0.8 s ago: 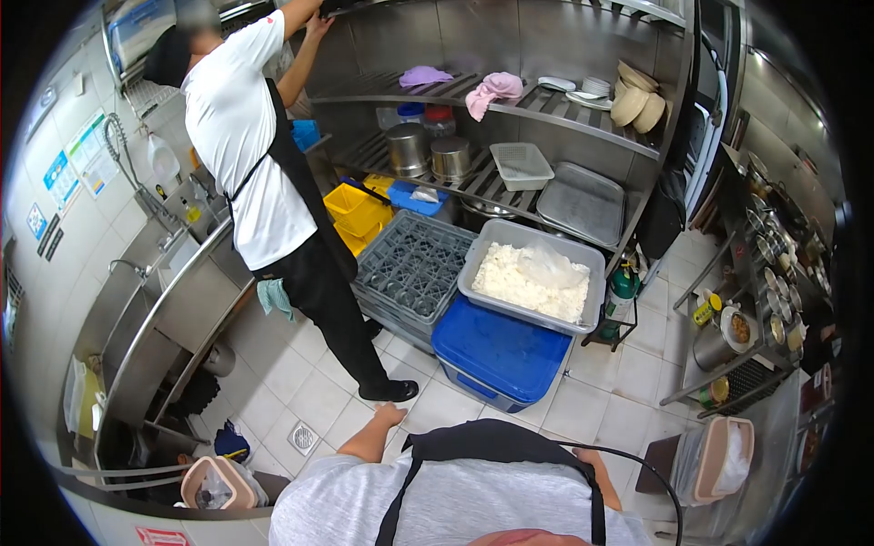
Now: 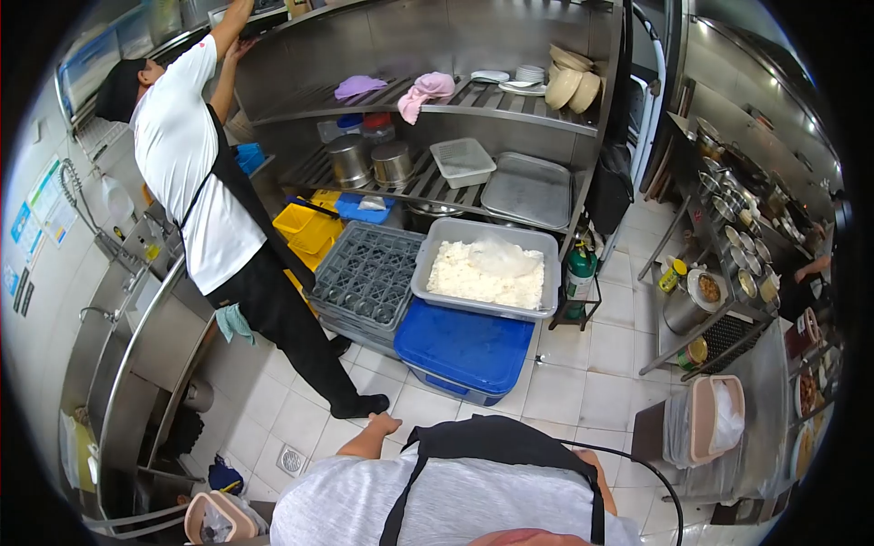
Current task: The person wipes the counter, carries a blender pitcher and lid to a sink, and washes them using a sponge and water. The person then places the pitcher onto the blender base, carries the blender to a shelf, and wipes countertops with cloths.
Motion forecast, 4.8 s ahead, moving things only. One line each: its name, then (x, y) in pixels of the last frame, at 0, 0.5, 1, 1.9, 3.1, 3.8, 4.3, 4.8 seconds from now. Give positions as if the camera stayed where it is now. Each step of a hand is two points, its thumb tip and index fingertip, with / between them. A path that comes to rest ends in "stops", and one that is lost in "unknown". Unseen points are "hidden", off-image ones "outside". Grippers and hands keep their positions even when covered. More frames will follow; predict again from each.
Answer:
left hand: (399, 428)/(387, 420) (423, 401)/(409, 396) (393, 420)/(381, 415) (426, 394)/(422, 389) (597, 467)/(593, 455) unknown
right hand: (570, 449)/(575, 450) (570, 451)/(577, 454) (562, 444)/(567, 451) (531, 513)/(534, 520) outside unknown

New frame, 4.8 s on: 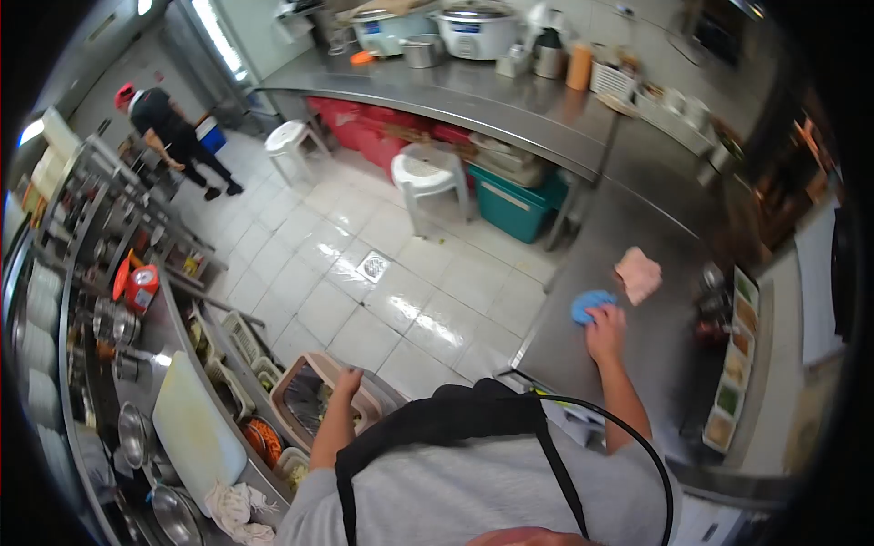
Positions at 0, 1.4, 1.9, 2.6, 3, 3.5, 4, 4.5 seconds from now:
blue cloth: (591, 306) (575, 140) (411, 88) (580, 178) (541, 370) (491, 542) outside outside
peach-pink cloth: (636, 274) (547, 139) (409, 91) (556, 162) (520, 348) (477, 524) outside outside
left hand: (365, 370)/(357, 370) (346, 220)/(338, 224) (360, 214)/(354, 216) (420, 173)/(419, 173) (496, 203)/(506, 195) (592, 297)/(593, 268) (703, 380)/(716, 351) outside
right hand: (594, 323)/(592, 312) (557, 133)/(573, 130) (413, 92)/(411, 85) (550, 174)/(573, 175) (516, 360)/(527, 362) (472, 535)/(482, 539) outside outside

